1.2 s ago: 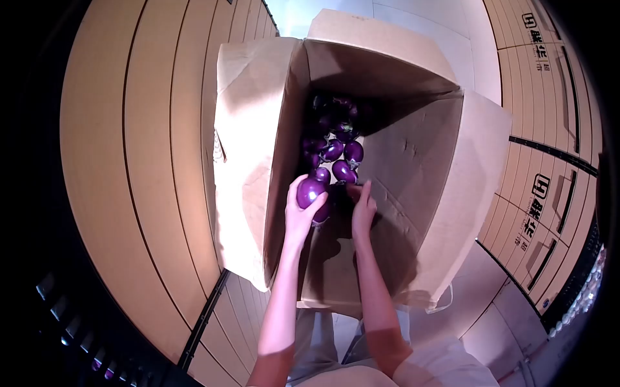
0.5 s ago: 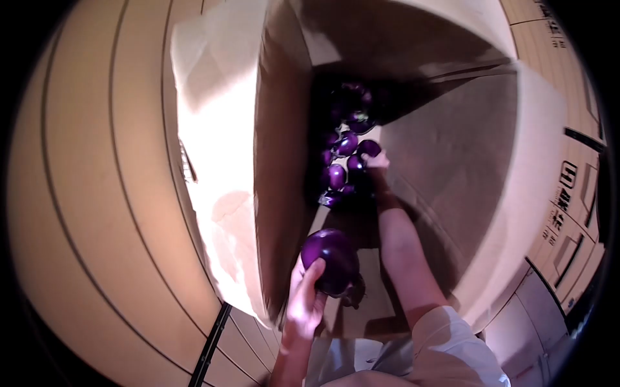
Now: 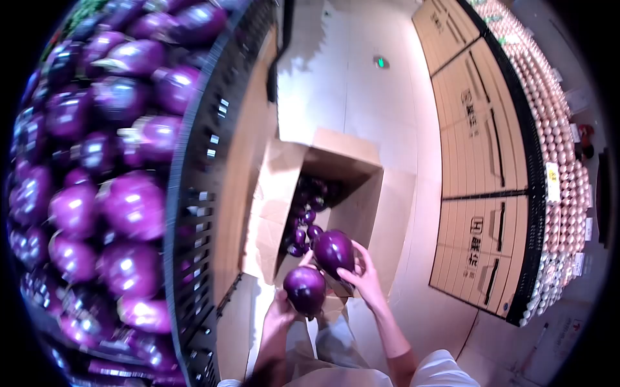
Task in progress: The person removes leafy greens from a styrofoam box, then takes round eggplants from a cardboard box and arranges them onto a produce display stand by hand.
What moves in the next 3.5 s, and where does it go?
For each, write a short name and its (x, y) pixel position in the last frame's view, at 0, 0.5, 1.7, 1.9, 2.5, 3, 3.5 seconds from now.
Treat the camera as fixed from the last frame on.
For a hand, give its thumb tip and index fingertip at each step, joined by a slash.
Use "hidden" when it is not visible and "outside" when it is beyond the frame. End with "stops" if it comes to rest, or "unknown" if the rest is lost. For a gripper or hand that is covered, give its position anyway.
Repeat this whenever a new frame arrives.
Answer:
round purple eggplant: (304, 288) outside hidden hidden hidden hidden hidden
oval dark purple eggplant: (333, 253) outside hidden hidden hidden hidden hidden
right hand: (338, 270)/(351, 243) outside unknown

